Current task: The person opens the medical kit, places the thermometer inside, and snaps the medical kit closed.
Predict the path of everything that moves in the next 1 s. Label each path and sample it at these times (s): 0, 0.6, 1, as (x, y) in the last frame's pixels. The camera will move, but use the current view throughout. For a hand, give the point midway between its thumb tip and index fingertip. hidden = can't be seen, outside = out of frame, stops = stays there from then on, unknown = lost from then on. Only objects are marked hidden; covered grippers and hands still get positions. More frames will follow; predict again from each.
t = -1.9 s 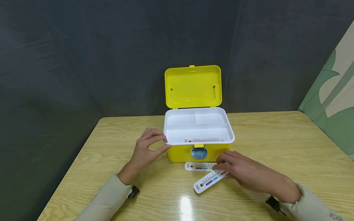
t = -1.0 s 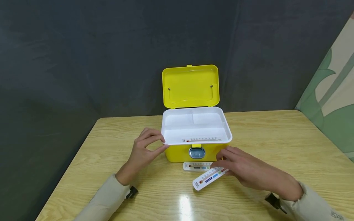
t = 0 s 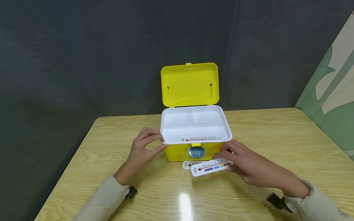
white thermometer: (212, 167) (212, 154) hidden
right hand: (224, 164) (223, 152) unknown

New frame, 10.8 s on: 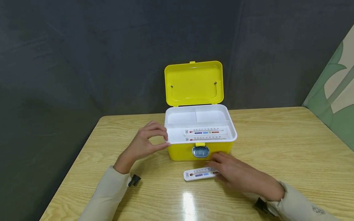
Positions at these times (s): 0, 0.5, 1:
white thermometer: (205, 173) (205, 170) (210, 165)
right hand: (213, 172) (214, 168) (221, 166)

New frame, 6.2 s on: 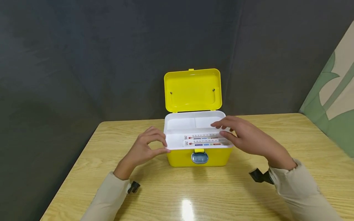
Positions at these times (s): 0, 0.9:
right hand: (221, 132) (228, 101)

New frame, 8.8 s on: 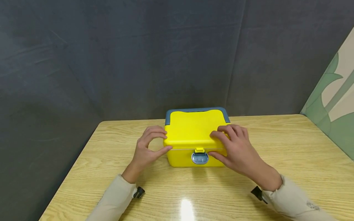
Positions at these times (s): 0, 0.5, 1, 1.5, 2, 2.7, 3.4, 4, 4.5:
right hand: (215, 145) (214, 145) (213, 147) (207, 156) (205, 156) stops

